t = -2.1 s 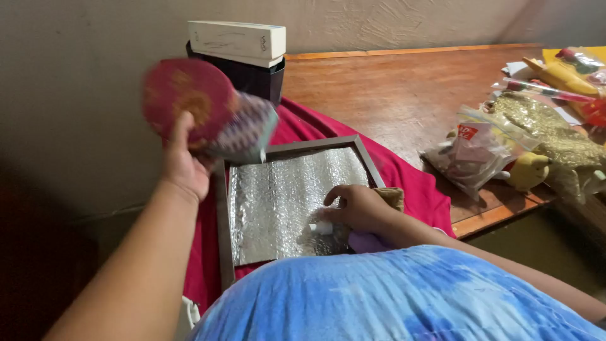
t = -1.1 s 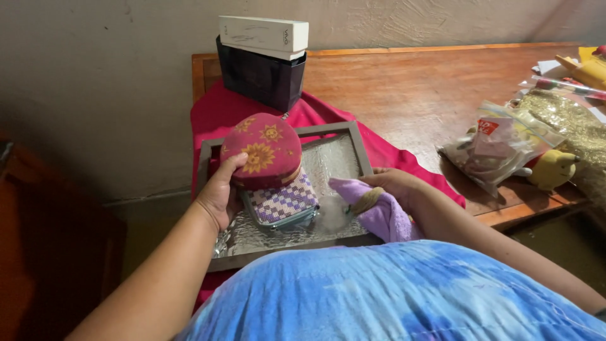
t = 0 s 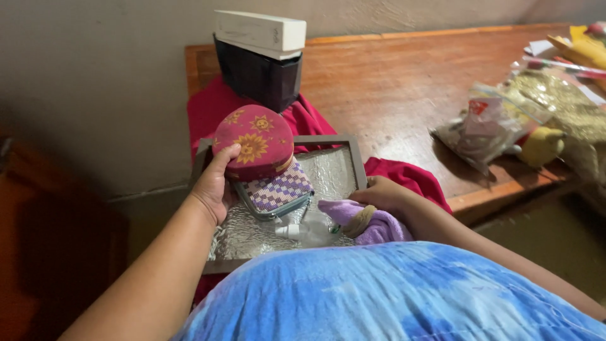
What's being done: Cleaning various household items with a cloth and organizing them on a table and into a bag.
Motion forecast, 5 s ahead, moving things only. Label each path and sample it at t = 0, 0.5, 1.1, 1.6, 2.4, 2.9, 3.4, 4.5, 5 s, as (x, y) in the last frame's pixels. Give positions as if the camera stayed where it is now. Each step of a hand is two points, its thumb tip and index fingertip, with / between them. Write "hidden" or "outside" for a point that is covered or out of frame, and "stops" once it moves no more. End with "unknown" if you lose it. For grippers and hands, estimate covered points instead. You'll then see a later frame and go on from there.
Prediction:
round pink case with sun pattern: (253, 142) (284, 127) (411, 130) (437, 114) (462, 101) (465, 102) (512, 83) outside outside
purple checkered zip wallet: (277, 189) (310, 188) (454, 183) (474, 162) (468, 146) (478, 142) (529, 126) outside outside
brown frame with silver foil sheet: (284, 201) (312, 187) (451, 185) (515, 154) (493, 142) (512, 133) (549, 119) outside outside
purple and brown cleaning cloth: (365, 223) (400, 227) (526, 217) (591, 207) (560, 185) (602, 163) outside outside outside
left hand: (235, 146)/(248, 147) (266, 141)/(278, 136) (426, 142)/(415, 134) (455, 119)/(443, 116) (470, 90)/(464, 104) (477, 89)/(470, 106) (531, 74)/(519, 87) outside outside
right hand: (351, 199)/(351, 197) (385, 189)/(383, 170) (508, 175)/(493, 184) (582, 169)/(566, 183) (560, 149)/(545, 154) (588, 136)/(573, 144) outside outside outside

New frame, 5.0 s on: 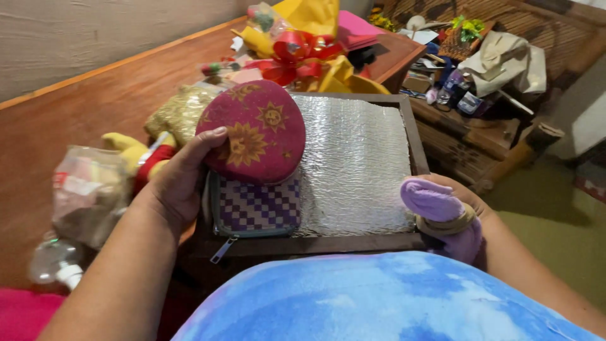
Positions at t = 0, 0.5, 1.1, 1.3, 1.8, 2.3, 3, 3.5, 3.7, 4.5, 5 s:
round pink case with sun pattern: (252, 131) (429, 120) (443, 49) (454, 42) (450, 18) (428, 10) (409, 4) (382, 29) (388, 32) stops
purple checkered zip wallet: (257, 206) (402, 184) (418, 110) (429, 97) (433, 66) (413, 52) (399, 37) (392, 43) (389, 45) (380, 52) (380, 52)
brown frame with silver foil sheet: (317, 172) (451, 153) (460, 89) (467, 77) (459, 44) (435, 40) (418, 25) (411, 32) stops
purple and brown cleaning cloth: (441, 216) (553, 183) (539, 126) (538, 109) (513, 60) (485, 63) (457, 42) (440, 40) (441, 32) (442, 19) (439, 23)
left hand: (220, 133)/(243, 136) (412, 120)/(406, 128) (429, 46)/(426, 60) (442, 39)/(437, 50) (442, 17)/(438, 28) (420, 9)/(420, 19) (403, 4)/(402, 11) (396, 34)/(388, 37) (397, 37)/(391, 41) (436, 6)/(439, 22) (431, 21)/(432, 23)
right hand: (420, 195)/(404, 189) (530, 177)/(512, 177) (524, 157)/(512, 159) (525, 97)/(515, 101) (500, 48)/(494, 54) (475, 52)/(469, 58) (448, 31)/(443, 37) (440, 28)/(442, 22) (439, 21)/(441, 15) (438, 7)/(433, 11) (454, 18)/(432, 21)

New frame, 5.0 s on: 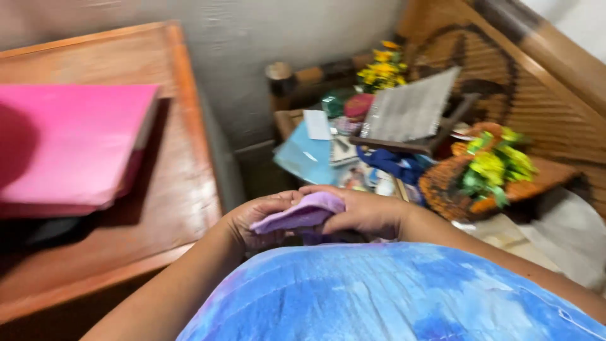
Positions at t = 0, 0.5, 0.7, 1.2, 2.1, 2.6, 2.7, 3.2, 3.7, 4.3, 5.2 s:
purple and brown cleaning cloth: (303, 216) (119, 291) outside outside hidden outside outside outside outside outside outside
left hand: (290, 201)/(306, 199) (106, 278)/(141, 258) outside/(35, 304) outside outside outside outside outside outside outside outside
right hand: (320, 239)/(291, 203) (105, 290)/(101, 279) outside outside unknown

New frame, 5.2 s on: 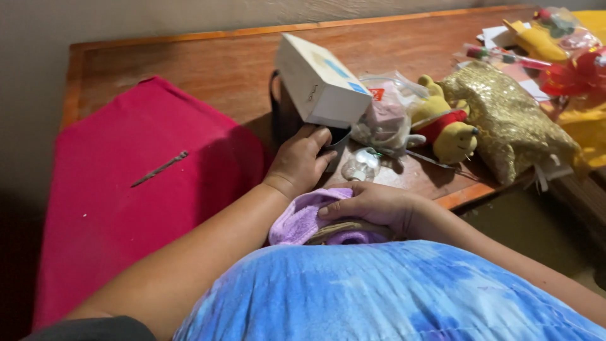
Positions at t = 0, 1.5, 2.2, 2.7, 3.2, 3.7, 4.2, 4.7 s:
purple and brown cleaning cloth: (314, 220) (347, 229) (411, 188) (343, 171) (287, 182) (243, 124) (221, 105) (211, 80)
black bag holding a white box: (314, 106) (375, 97) stops
magenta tablecloth: (142, 189) outside hidden hidden hidden hidden hidden hidden
left hand: (334, 154)/(327, 141) outside/(74, 331) (307, 204)/(291, 177) (324, 166)/(321, 155) (314, 189)/(315, 162) (263, 121)/(252, 105) (256, 99)/(220, 87) (235, 76)/(223, 64)
right hand: (323, 212)/(311, 209) (341, 213)/(332, 223) (415, 171)/(392, 160) (387, 124)/(362, 122) (338, 192)/(330, 164) (337, 190)/(327, 186) (335, 177)/(333, 181) (328, 174)/(330, 183)

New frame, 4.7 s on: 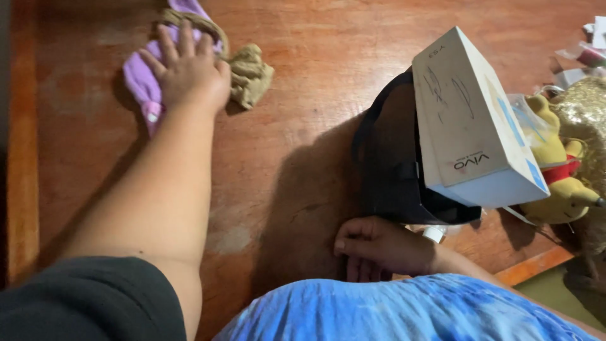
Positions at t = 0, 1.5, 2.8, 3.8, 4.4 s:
purple and brown cleaning cloth: (187, 62) (120, 152) (262, 293) (222, 160) (134, 113)
left hand: (226, 61)/(209, 34) (168, 153)/(143, 113) (312, 325)/(309, 266) (291, 173)/(286, 129) (198, 111)/(183, 70)
right hand: (342, 246)/(342, 256) (341, 257)/(337, 269) (356, 294)/(350, 296) (334, 291)/(330, 293) (352, 271)/(348, 277)

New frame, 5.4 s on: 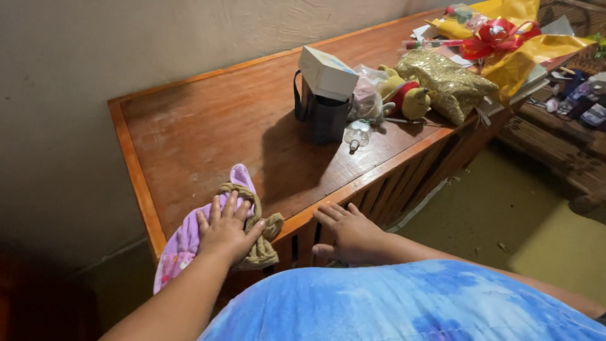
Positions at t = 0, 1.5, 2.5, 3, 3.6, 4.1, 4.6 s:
purple and brown cleaning cloth: (216, 232) (194, 157) (193, 135) (214, 96) (281, 98) (254, 142) (225, 114)
left hand: (264, 224)/(247, 200) (216, 172)/(225, 149) (211, 152)/(226, 134) (230, 103)/(237, 92) (295, 103)/(303, 92) (252, 159)/(275, 154) (246, 112)/(249, 99)
right hand: (316, 252)/(315, 213) (244, 214)/(275, 190) (258, 203)/(285, 190) (214, 174)/(240, 162) (216, 167)/(241, 157) (220, 176)/(237, 169) (215, 198)/(231, 185)

